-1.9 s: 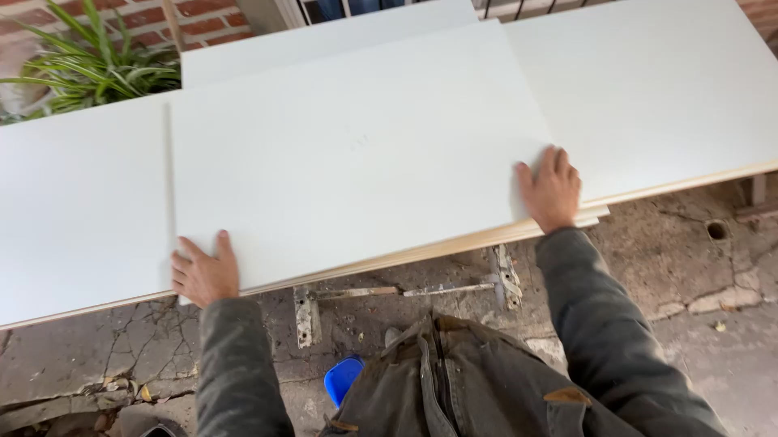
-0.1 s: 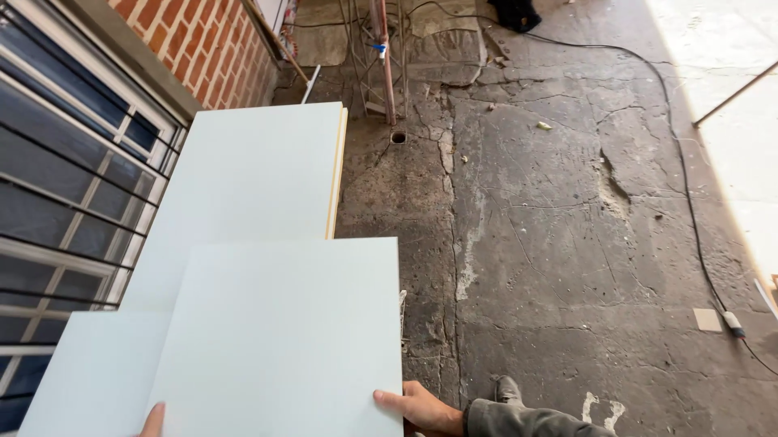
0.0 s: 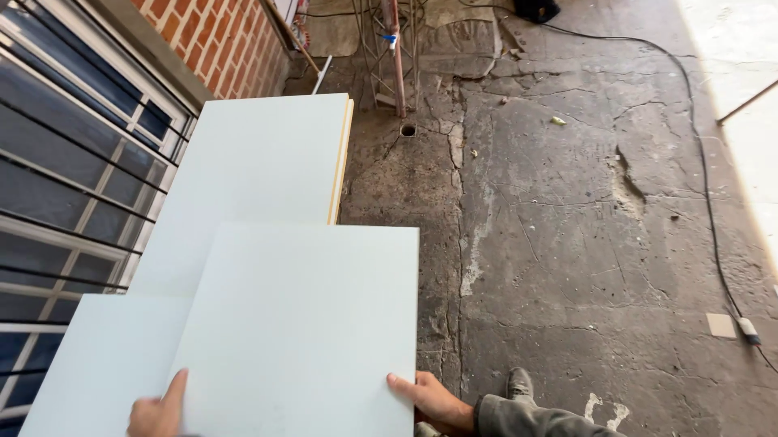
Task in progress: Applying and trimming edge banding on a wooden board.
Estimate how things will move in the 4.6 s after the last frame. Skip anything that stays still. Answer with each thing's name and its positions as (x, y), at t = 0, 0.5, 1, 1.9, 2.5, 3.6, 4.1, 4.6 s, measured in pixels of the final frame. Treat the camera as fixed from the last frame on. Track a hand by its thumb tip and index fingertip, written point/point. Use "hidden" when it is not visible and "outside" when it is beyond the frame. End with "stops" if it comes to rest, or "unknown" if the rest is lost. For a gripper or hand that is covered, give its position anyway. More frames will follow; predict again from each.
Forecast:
white laminated board: (301, 346) (416, 271) (501, 211) outside outside outside outside outside
left hand: (184, 374)/(169, 396) (303, 217)/(268, 233) (505, 98)/(471, 97) (684, 19)/(672, 29) (709, 57)/(717, 72) outside outside/(777, 52) (775, 23)/(763, 61)
right hand: (393, 378)/(386, 388) (506, 303)/(484, 318) (604, 287)/(564, 294) outside outside unknown

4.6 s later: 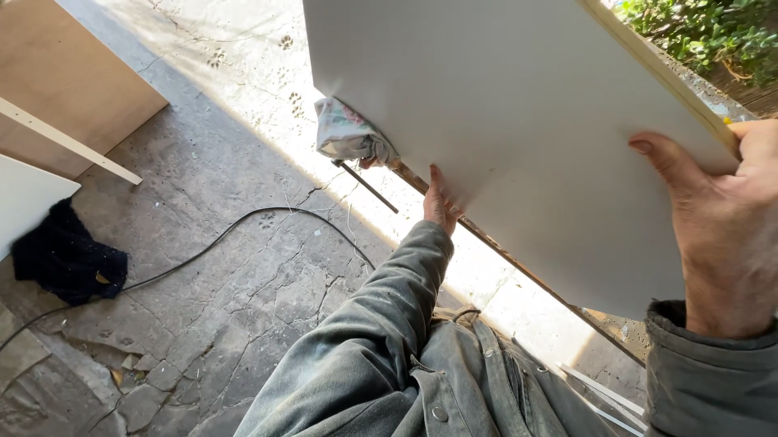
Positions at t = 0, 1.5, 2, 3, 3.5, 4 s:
white laminated board: (517, 134) (489, 166) (490, 159) (470, 164) (465, 163) (472, 164)
metal vise handle: (368, 187) (303, 146) (387, 211) (374, 225) (369, 211) (363, 208)
left hand: (433, 172)/(445, 177) (283, 123)/(300, 130) (416, 211)/(428, 226) (402, 238)/(385, 247) (401, 224)/(390, 236) (401, 220)/(396, 230)
right hand: (647, 155)/(694, 151) (626, 216)/(712, 211) (625, 206)/(718, 212) (701, 282)/(733, 279) (736, 324)/(728, 332) (739, 308)/outside

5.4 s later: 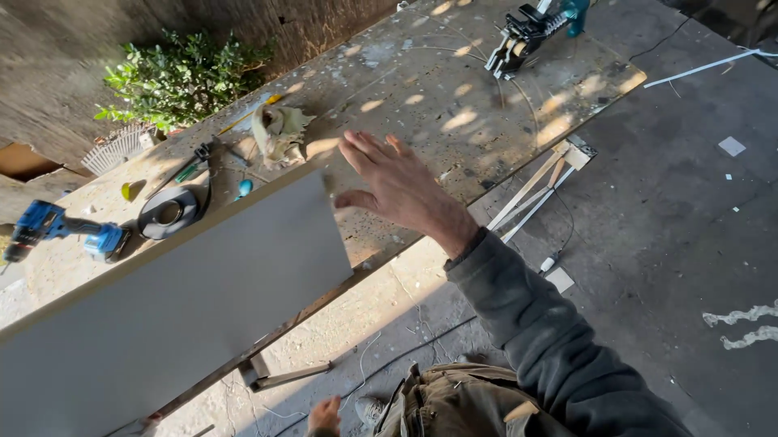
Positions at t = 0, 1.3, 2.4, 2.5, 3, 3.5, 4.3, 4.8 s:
teal edge bander with white tape roll: (537, 29) (537, 29) (537, 29) (537, 29) (547, 29) (548, 26) (551, 28) (554, 21)
left hand: (344, 354)/(347, 357) (555, 84)/(555, 93) (577, 2)/(576, 10) outside/(570, 7) (552, 1)/(538, 13) outside/(542, 10) outside/(545, 6) outside/(550, 3)
right hand: (338, 203)/(346, 138) (620, 144)/(618, 149) (670, 49)/(665, 53) (658, 42)/(653, 44) outside outside outside outside

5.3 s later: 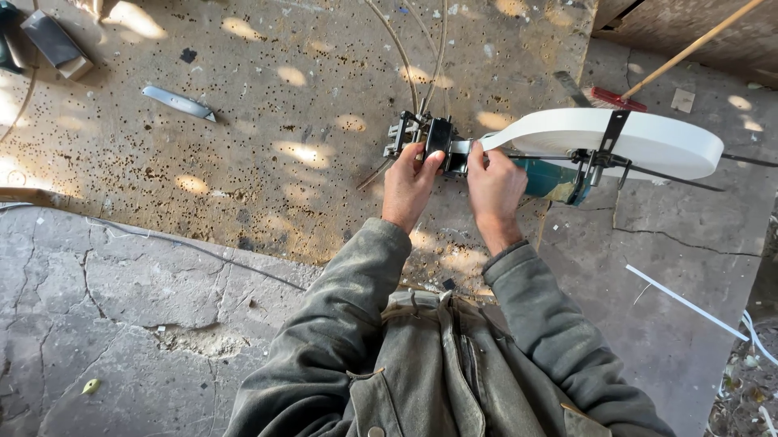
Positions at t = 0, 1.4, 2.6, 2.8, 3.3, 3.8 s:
teal edge bander with white tape roll: (486, 161) (485, 165) (477, 283) (427, 314) (293, 351) (110, 357)
left hand: (441, 155)/(431, 147) (440, 160)/(424, 147) (480, 327)/(426, 293) (417, 393)/(368, 370) outside outside
right hand: (476, 144)/(479, 157) (480, 160)/(490, 157) (545, 319)/(544, 296) (505, 351)/(498, 325) (347, 406)/(343, 385) (141, 417)/(143, 395)

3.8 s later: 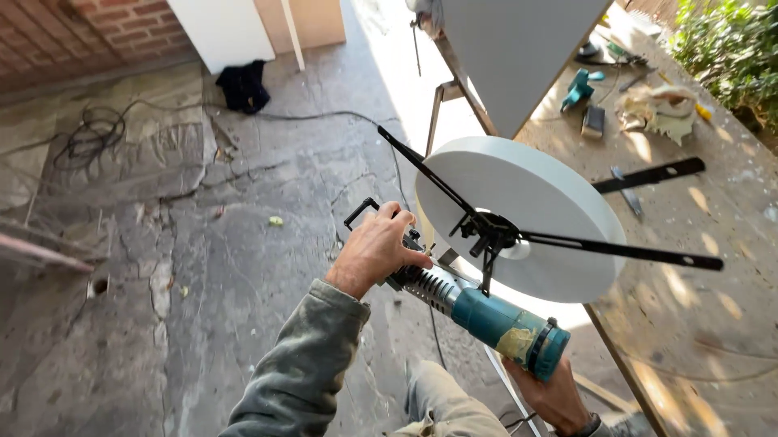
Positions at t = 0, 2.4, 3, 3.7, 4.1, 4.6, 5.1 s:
teal edge bander with white tape roll: (459, 301) outside outside outside outside outside outside
right hand: (508, 364)/(512, 352) outside outside outside outside outside outside

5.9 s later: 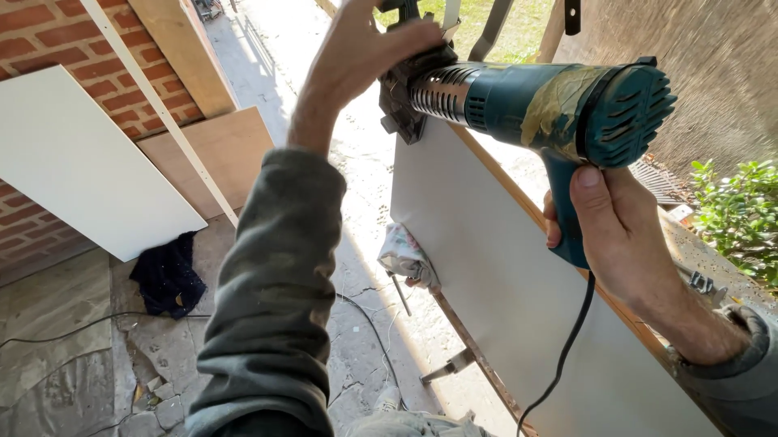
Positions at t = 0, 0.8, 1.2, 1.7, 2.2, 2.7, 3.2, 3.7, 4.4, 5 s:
teal edge bander with white tape roll: (489, 100) (483, 107) (490, 114) (500, 124) (502, 139) (506, 140) (503, 137) (504, 140) (514, 148) (516, 148)
left hand: (430, 40)/outside (382, 66)/(390, 73) (388, 70)/(393, 72) (393, 72)/(393, 73) (396, 75)/(395, 76) (398, 71)/(393, 72) (384, 73)/(382, 66) (380, 71)/(379, 71) (397, 77)/(383, 73) (393, 59)/(374, 67)
right hand: (584, 168)/(557, 180) (581, 181)/(557, 205) (587, 188)/(560, 218) (597, 202)/(570, 230) (603, 218)/(579, 234) (611, 225)/(581, 242) (612, 221)/(583, 229) (619, 227)/(591, 228) (631, 240)/(599, 249) (623, 247)/(594, 265)

